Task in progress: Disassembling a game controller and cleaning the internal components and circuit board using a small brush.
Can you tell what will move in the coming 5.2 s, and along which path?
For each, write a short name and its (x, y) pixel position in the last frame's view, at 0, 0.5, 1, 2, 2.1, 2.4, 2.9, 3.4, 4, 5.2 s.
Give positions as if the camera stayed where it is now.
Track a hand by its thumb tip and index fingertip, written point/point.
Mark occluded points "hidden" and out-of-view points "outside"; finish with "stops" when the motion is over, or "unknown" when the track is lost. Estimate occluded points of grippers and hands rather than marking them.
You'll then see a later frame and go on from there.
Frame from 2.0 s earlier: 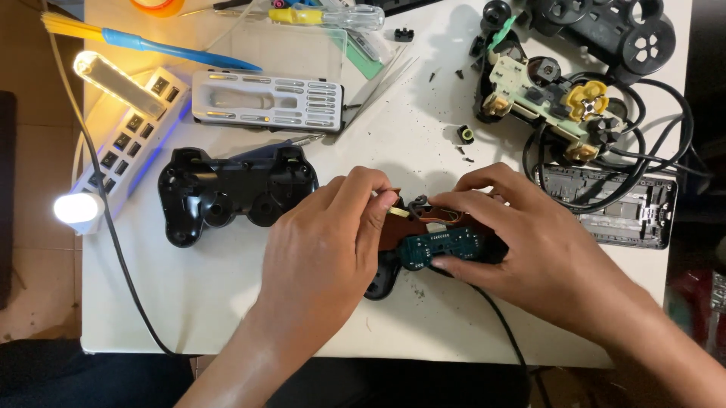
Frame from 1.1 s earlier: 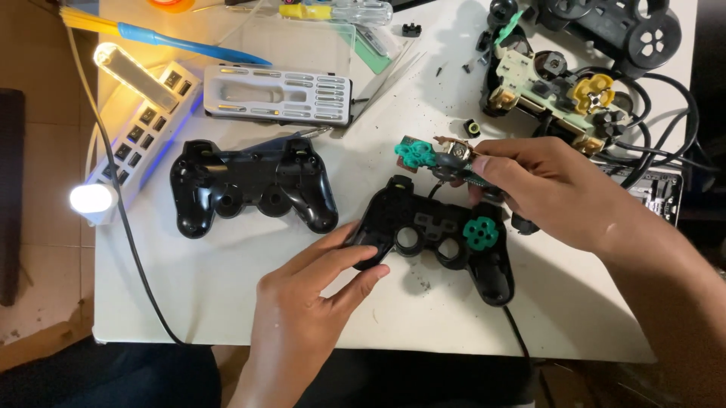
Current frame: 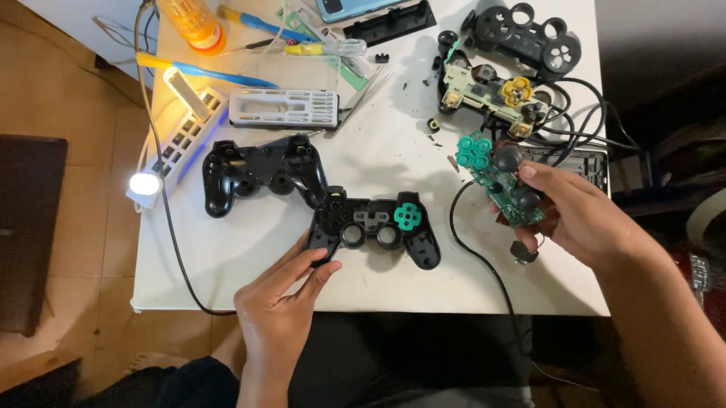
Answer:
black controller front shell: (373, 221) (374, 166) (389, 182) (400, 180) (400, 180) (401, 178) (399, 176) (399, 176) (399, 176) (405, 174)
green circuit board with thumbsticks: (504, 185) (547, 200) (533, 200) (501, 220) (500, 219) (504, 209) (501, 202) (498, 192) stops
small blue brush: (206, 73) (206, 73) (206, 73) (206, 73) (206, 73) (206, 73) (206, 73) (206, 73) (270, 73) (393, 104)
green rubber button pad: (473, 152) (528, 161) (512, 155) (491, 178) (492, 178) (494, 170) stops
black thumbstick cap: (525, 198) (572, 223) (555, 219) (523, 232) (518, 230) (521, 219) (512, 210) (516, 211) (520, 211) hidden
left hand: (335, 271)/(321, 250) (330, 218)/(316, 200) (353, 231)/(343, 216) (363, 220)/(349, 204) (363, 221)/(349, 204) (362, 220)/(346, 199) (255, 121)/(250, 110) (282, 4)/(281, 19) (221, 81)/(255, 91) (374, 147)/(389, 140)
right hand: (525, 169)/(495, 188) (578, 195)/(539, 181) (558, 192)/(519, 190) (537, 226)/(521, 217) (531, 227)/(521, 212) (534, 218)/(532, 208) (525, 222)/(518, 207) (475, 243)/(458, 218) (525, 221)/(520, 220) (447, 232)/(428, 210)

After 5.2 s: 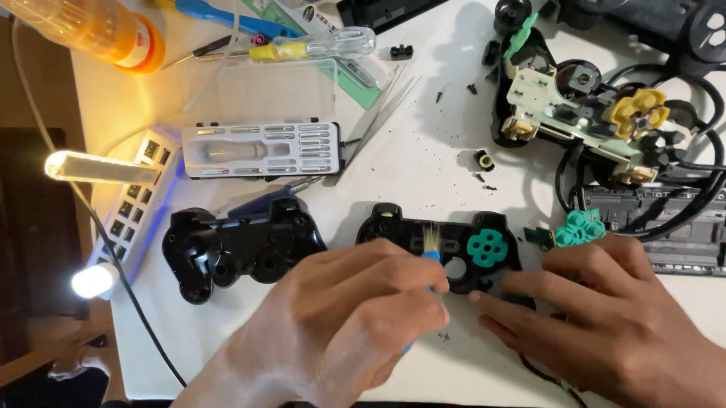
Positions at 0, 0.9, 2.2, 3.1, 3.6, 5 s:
black controller front shell: (442, 246) (425, 265) (419, 261) (419, 256) stops
small blue brush: (431, 258) (446, 319) (353, 328) (291, 322) (291, 322) (317, 357)
left hand: (397, 294)/(425, 309) (475, 368)/(452, 376) (308, 381)/(303, 359) (271, 327)/(267, 321) (274, 324)/(269, 319) (284, 333)/(266, 317)
right hand: (506, 333)/(477, 303) outside/(491, 326) (518, 300)/(512, 280) (484, 283)/(478, 237) (490, 294)/(475, 257) (622, 302)/(643, 283)

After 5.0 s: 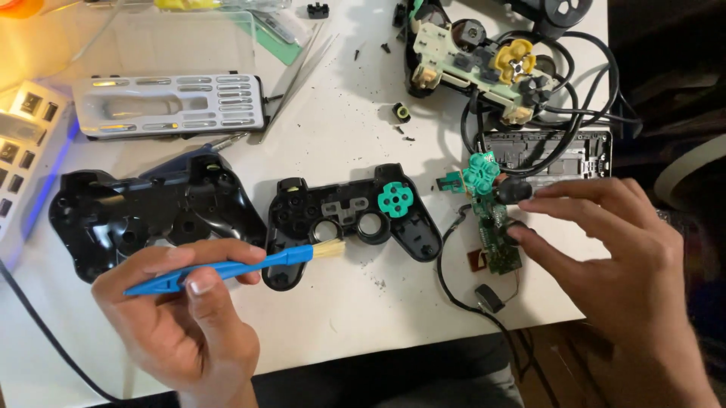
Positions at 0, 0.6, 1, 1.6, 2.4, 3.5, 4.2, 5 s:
black controller front shell: (347, 212) (347, 212) (347, 212) (347, 212) (347, 212) (354, 205) (394, 209) (413, 207)
green circuit board with thumbsticks: (492, 221) (494, 223) (479, 177) stops
small blue brush: (233, 269) (234, 272) (228, 274) (183, 297) (182, 292) (338, 185) (372, 149) (416, 169)
green rubber button pad: (481, 173) (480, 174) (499, 158) (269, 218) (277, 214) (301, 175) stops
left hand: (199, 267)/(179, 258) (192, 272)/(182, 258) (193, 274)/(176, 259) (162, 305)/(163, 278) (168, 301)/(171, 278) (323, 217)/(340, 221) (343, 195)/(381, 195) (400, 145)/(426, 149)
right hand: (512, 224)/(524, 203) (488, 202)/(474, 158) (528, 155)/(517, 145) (279, 211)/(293, 222) (342, 224)/(287, 221) (449, 286)/(413, 253) (456, 267)/(424, 241) (451, 235)/(429, 227)

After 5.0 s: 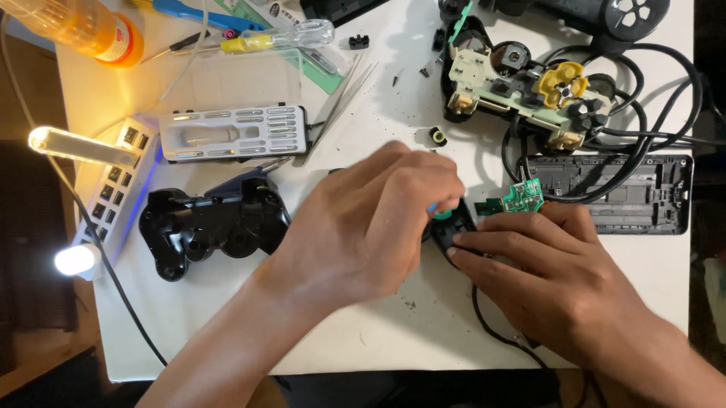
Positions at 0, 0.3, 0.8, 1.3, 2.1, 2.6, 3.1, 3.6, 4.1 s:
black controller front shell: (448, 230) (433, 223) (437, 186) (378, 193) (349, 193) (326, 192) (397, 221) (377, 204) (376, 217)
small blue brush: (433, 209) (421, 175) (426, 231) (448, 252) (427, 203) (406, 206) (343, 177) (330, 277) (228, 230)
left hand: (420, 183)/(441, 192) (394, 172)/(435, 169) (402, 209)/(445, 217) (451, 245)/(472, 250) (444, 217)/(447, 203) (414, 209)/(429, 190) (351, 169)/(354, 155) (346, 257)/(354, 252) (235, 228)/(237, 212)
right hand: (478, 267)/(456, 258) (476, 264)/(451, 254) (475, 269)/(452, 258) (479, 271)/(461, 274) (463, 263)/(450, 265) (465, 268)/(446, 265) (461, 268)/(442, 270) (464, 294)/(439, 280) (464, 290)/(437, 275)

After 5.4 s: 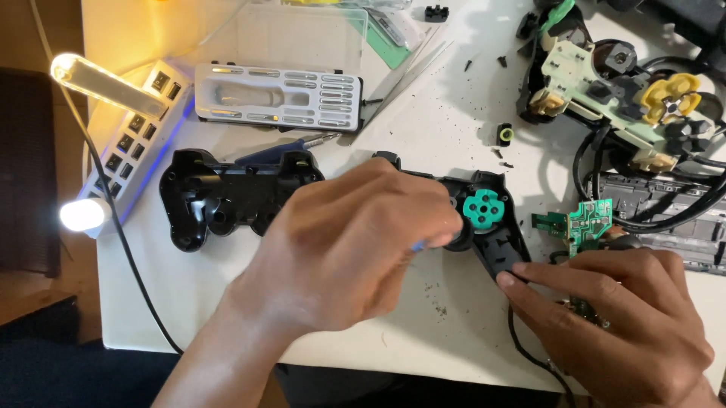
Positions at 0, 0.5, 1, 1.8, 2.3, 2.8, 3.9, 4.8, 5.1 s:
black controller front shell: (459, 210) (455, 207) (435, 203) (430, 205) (465, 220) (440, 192) (450, 169) (472, 168) (458, 154)
small blue brush: (417, 245) (379, 243) (320, 166) (322, 233) (406, 229) (369, 193) (438, 143) (468, 150) (345, 80)
left hand: (391, 214)/(443, 222) (401, 217)/(414, 223) (334, 160)/(337, 140) (346, 227)/(369, 198) (434, 228)/(445, 211) (394, 180)/(399, 176) (455, 135)/(463, 112) (490, 160)/(507, 151) (344, 52)/(340, 39)
right hand: (518, 310)/(498, 284) (530, 318)/(502, 287) (520, 316)/(498, 287) (526, 313)/(499, 287) (522, 304)/(499, 289) (530, 275)/(511, 280) (547, 265)/(552, 261) (544, 257)/(539, 243) (542, 256)/(537, 244)

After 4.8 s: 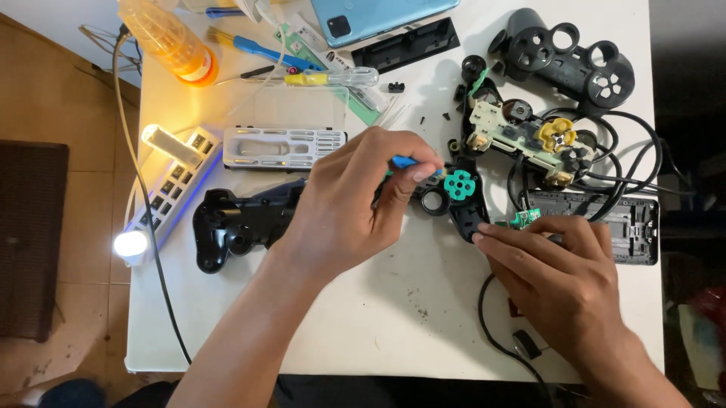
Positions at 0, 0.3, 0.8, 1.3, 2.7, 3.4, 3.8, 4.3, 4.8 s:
black controller front shell: (431, 190) (420, 180) stops
green circuit board with thumbsticks: (524, 221) (524, 221) (524, 221) (524, 221) (505, 279) (506, 301) (494, 294) (553, 274) (523, 276)
small blue brush: (408, 163) (334, 126) (293, 141) (397, 275) (407, 289) (397, 289) stops
black thumbstick cap: hidden hidden hidden (566, 300) (564, 330) (512, 363) (498, 347) (487, 327) (468, 334)
left hand: (422, 168)/(429, 162) (332, 112)/(330, 106) (276, 95)/(291, 82) (432, 302)/(447, 278) (455, 312)/(458, 298) (512, 380)/(512, 348) (498, 365)/(503, 331) (488, 348)/(485, 326) (462, 352)/(461, 321)
right hand: (488, 249)/(480, 237) (487, 248)/(479, 237) (498, 245)/(493, 237) (614, 318)/(626, 287) (552, 338)/(570, 313) (508, 381)/(561, 360) (508, 358)/(519, 347) (552, 336)/(562, 323) (525, 346)/(542, 340)

